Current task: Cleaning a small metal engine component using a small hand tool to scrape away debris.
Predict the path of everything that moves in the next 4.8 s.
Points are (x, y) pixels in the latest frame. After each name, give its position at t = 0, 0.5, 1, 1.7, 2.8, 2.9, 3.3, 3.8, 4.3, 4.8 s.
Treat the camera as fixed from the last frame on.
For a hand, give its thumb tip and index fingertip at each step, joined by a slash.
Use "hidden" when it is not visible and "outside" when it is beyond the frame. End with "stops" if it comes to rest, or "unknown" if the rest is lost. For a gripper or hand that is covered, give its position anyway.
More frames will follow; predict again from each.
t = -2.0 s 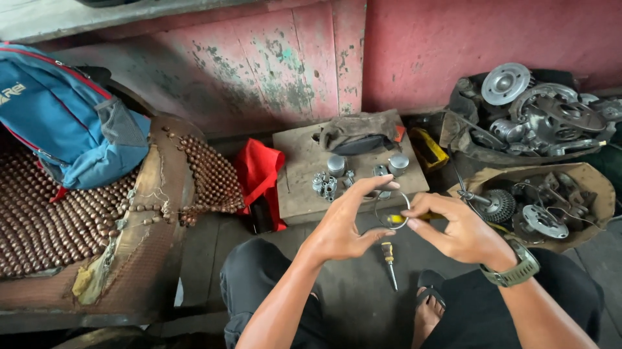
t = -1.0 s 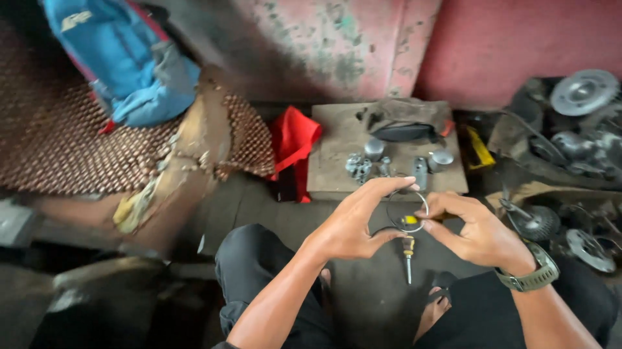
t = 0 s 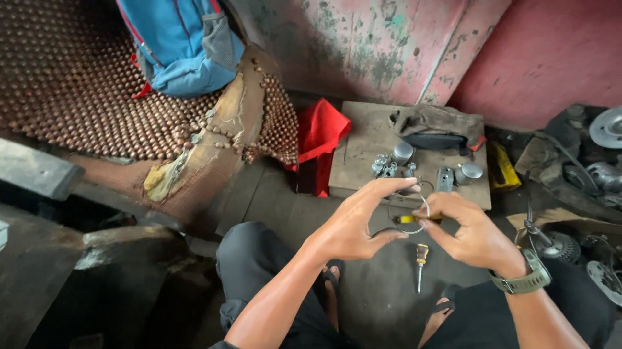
thin metal piston ring: (408, 212) (436, 208) (458, 209) stops
yellow utility knife: (426, 218) (448, 221) (474, 211) (478, 215) (487, 211) (482, 214) (491, 207) (485, 214) (495, 210) (492, 211)
left hand: (401, 235)/(411, 183) (429, 232)/(442, 177) (452, 233)/(466, 177) (454, 234)/(467, 172) (459, 232)/(461, 166) (459, 233)/(461, 165) (461, 236)/(461, 166) (461, 234)/(458, 166) stops
right hand: (423, 223)/(421, 220) (444, 226)/(446, 225) (463, 217)/(464, 217) (458, 222)/(459, 219) (462, 219)/(467, 215) (456, 221)/(462, 220) (466, 212)/(467, 210) (458, 221)/(465, 223) (465, 214)/(469, 214) (461, 214)/(465, 217)

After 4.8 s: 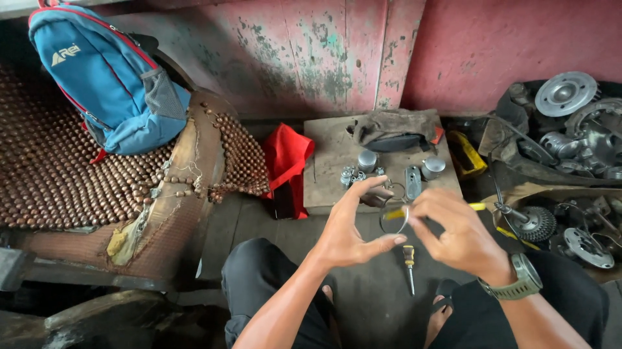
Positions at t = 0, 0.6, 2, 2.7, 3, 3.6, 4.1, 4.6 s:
thin metal piston ring: (394, 215) (392, 216) (391, 214) (393, 216) (393, 216) (394, 217) (402, 223) (404, 223)
yellow utility knife: (432, 211) (431, 212) (428, 218) (431, 216) (431, 216) (432, 218) (445, 216) (446, 216)
left hand: (402, 239)/(384, 176) (403, 240)/(382, 176) (402, 238)/(378, 174) (405, 239)/(380, 174) (405, 240)/(380, 174) (407, 240)/(379, 173) (412, 245)/(384, 178) (416, 246)/(384, 177)

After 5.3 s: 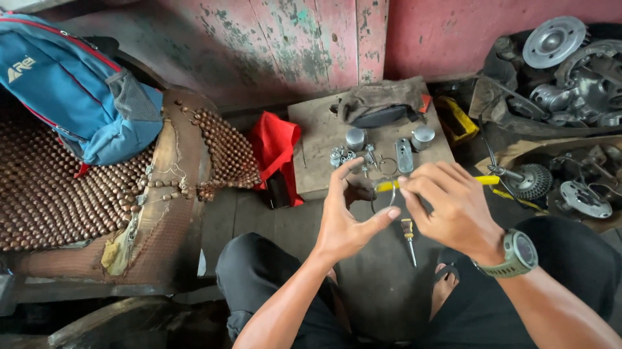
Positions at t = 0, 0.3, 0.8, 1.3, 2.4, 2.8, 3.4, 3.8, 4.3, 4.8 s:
thin metal piston ring: (383, 196) (385, 197) (380, 192) (375, 189) (371, 186) (376, 186) (380, 187) stops
left hand: (397, 215)/(359, 159) (399, 213)/(373, 165) (392, 204)/(376, 176) (386, 200)/(371, 182) (382, 193)/(374, 180) (387, 200)/(378, 179) (392, 206)/(377, 180) (391, 203)/(377, 173) (391, 205)/(376, 178) (392, 204)/(378, 179)
right hand: (401, 188)/(406, 194) (398, 189)/(404, 193) (398, 188)/(399, 187) (393, 192)/(400, 199) (397, 189)/(379, 179) (403, 186)/(377, 173) (400, 187)/(397, 164) (399, 190)/(400, 177) (397, 190)/(398, 190) (398, 189)/(404, 199)

